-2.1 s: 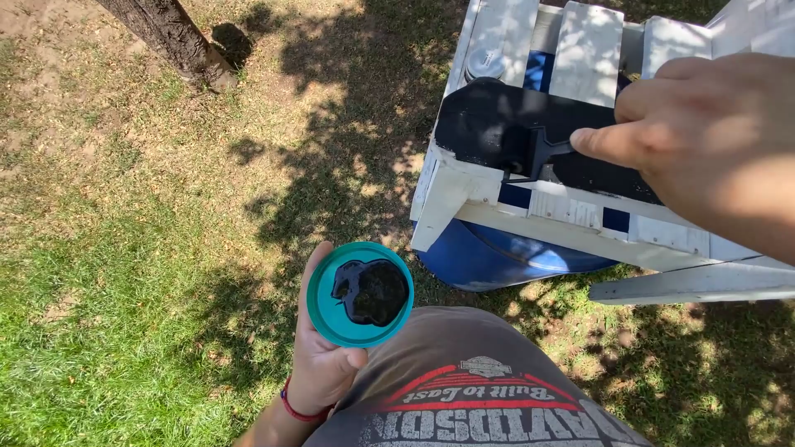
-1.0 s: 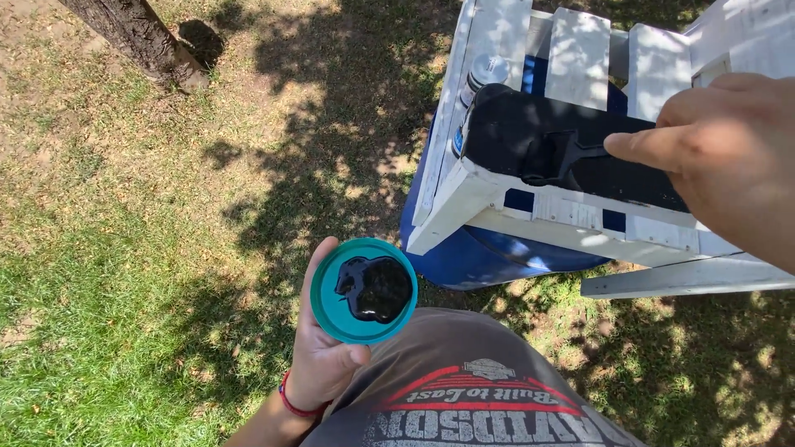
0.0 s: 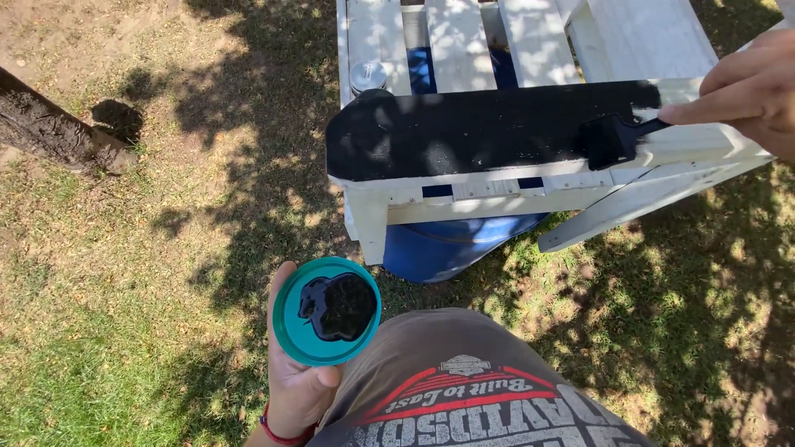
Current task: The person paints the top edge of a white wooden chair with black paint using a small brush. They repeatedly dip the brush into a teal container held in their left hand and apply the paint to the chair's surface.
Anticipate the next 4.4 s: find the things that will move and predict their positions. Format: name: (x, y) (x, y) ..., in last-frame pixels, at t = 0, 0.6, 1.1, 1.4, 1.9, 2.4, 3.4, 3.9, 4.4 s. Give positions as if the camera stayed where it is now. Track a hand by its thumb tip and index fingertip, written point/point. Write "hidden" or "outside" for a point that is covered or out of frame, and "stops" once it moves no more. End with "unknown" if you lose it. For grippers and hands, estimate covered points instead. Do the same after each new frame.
teal round paint container: (327, 312) (355, 303) (345, 307) (347, 303) (351, 300) (369, 291) (385, 292) (376, 290) (357, 290)
small black paint roller: (651, 127) (608, 136) (552, 138) (599, 145) (596, 157) (656, 156) (629, 154) (619, 164) (665, 172)
left hand: (328, 367)/(291, 264) (365, 355)/(311, 257) (355, 362)/(302, 261) (354, 357)/(306, 257) (358, 352)/(310, 255) (378, 341)/(324, 244) (397, 345)/(339, 244) (382, 343)/(336, 242) (365, 333)/(328, 238)
right hand: (707, 114)/(660, 111) (675, 120)/(623, 116) (639, 120)/(566, 120) (673, 149)/(613, 130) (677, 164)/(613, 146) (722, 153)/(669, 138) (705, 136)/(654, 134) (699, 187)/(643, 158) (730, 198)/(687, 159)

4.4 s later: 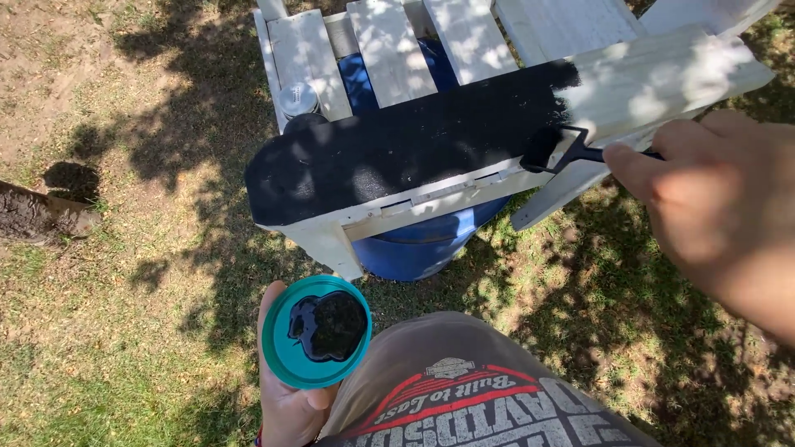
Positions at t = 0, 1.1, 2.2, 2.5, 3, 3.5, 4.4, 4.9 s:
teal round paint container: (317, 332) (388, 303) (500, 273) (503, 272) (513, 279) (517, 284) (495, 300) (460, 297)
small black paint roller: (596, 155) (649, 104) (583, 79) (639, 57) (635, 40) (649, 35) (591, 62) (588, 53)
left hand: (324, 380)/(282, 281) (403, 349)/(344, 258) (537, 320)/(433, 243) (545, 320)/(441, 244) (563, 320)/(450, 241) (566, 334)/(452, 248) (547, 340)/(437, 250) (485, 360)/(404, 249)
right hand: (660, 172)/(614, 139) (712, 79)/(664, 88) (650, 79)/(604, 67) (678, 30)/(643, 39) (684, 16)/(648, 17) (708, 11)/(665, 14) (665, 21)/(609, 46) (665, 13)/(613, 41)

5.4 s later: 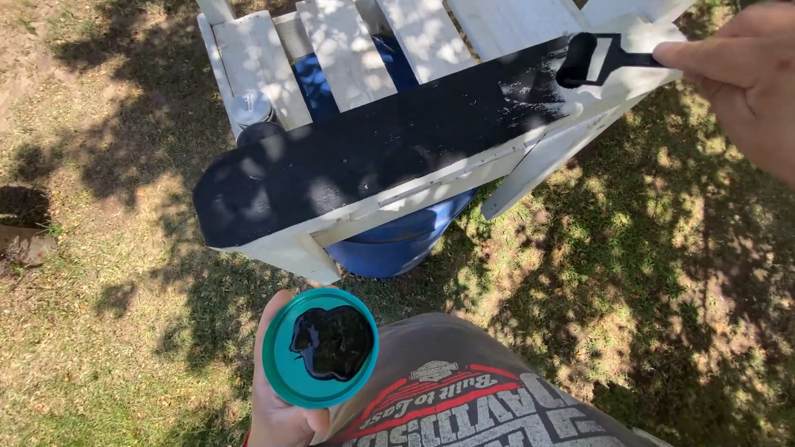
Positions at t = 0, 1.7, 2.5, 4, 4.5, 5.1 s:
teal round paint container: (320, 348) (442, 312) (400, 317) (467, 274) (548, 221) (522, 242)
small black paint roller: (642, 60) (570, 361) (490, 361) (684, 39) (698, 22) (685, 40)
left hand: (323, 410)/(285, 292) (420, 383)/(427, 241) (380, 394)/(390, 245) (452, 333)/(442, 217) (565, 278)/(499, 180) (545, 293)/(471, 200)
right hand: (687, 68)/(662, 43) (623, 442)/(624, 444) (524, 431)/(519, 374) (741, 27)/(696, 37) outside/(701, 14) (721, 8)/(691, 23)

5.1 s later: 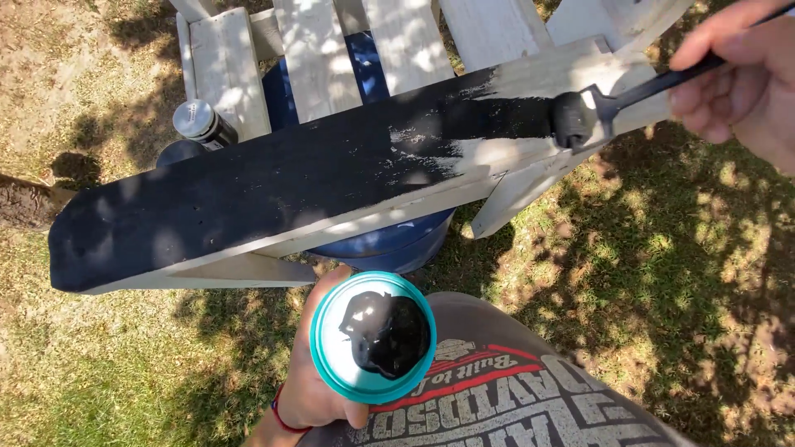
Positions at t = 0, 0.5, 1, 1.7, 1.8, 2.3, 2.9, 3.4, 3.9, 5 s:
teal round paint container: (373, 337) (352, 342) (351, 346) (329, 361) (320, 363) (333, 368) (319, 367) (318, 362) (318, 357) (329, 364)
small black paint roller: (658, 84) (526, 115) (513, 124) (448, 100) (493, 88) (462, 86) (493, 100) (526, 136) (557, 160) (488, 231)
left hand: (357, 419)/(343, 270) (322, 423)/(330, 274) (319, 416)/(334, 273) (290, 428)/(321, 280) (284, 431)/(311, 283) (299, 438)/(320, 287) (291, 440)/(299, 293) (293, 437)/(297, 293) (284, 432)/(296, 289) (288, 429)/(325, 287)
right hand: (707, 47)/(669, 64) (558, 79)/(528, 107) (541, 111)/(512, 116) (466, 84)/(442, 95) (513, 69)/(486, 83) (481, 59)/(458, 73) (512, 78)/(487, 90) (550, 120)/(524, 126) (583, 145)/(557, 145) (483, 256)/(488, 213)

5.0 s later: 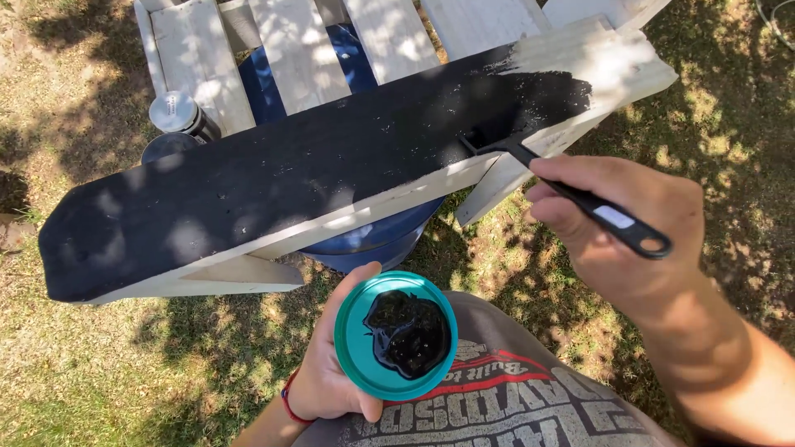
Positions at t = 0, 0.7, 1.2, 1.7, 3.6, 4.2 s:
teal round paint container: (395, 335) (473, 277) (530, 289) (490, 282) (486, 290) (463, 279)
small black paint roller: (553, 181) (587, 255) (574, 238) (528, 240) (396, 247) (266, 364)
left hand: (371, 402)/(371, 262) (467, 335)/(444, 226) (504, 334)/(526, 238) (469, 317)/(475, 239) (381, 257)/(378, 250) (272, 362)/(277, 364)
right hand: (555, 204)/(546, 167) (572, 299)/(561, 274) (570, 255)/(564, 264) (519, 255)/(526, 256) (495, 262)/(482, 262) (475, 252)/(444, 217)

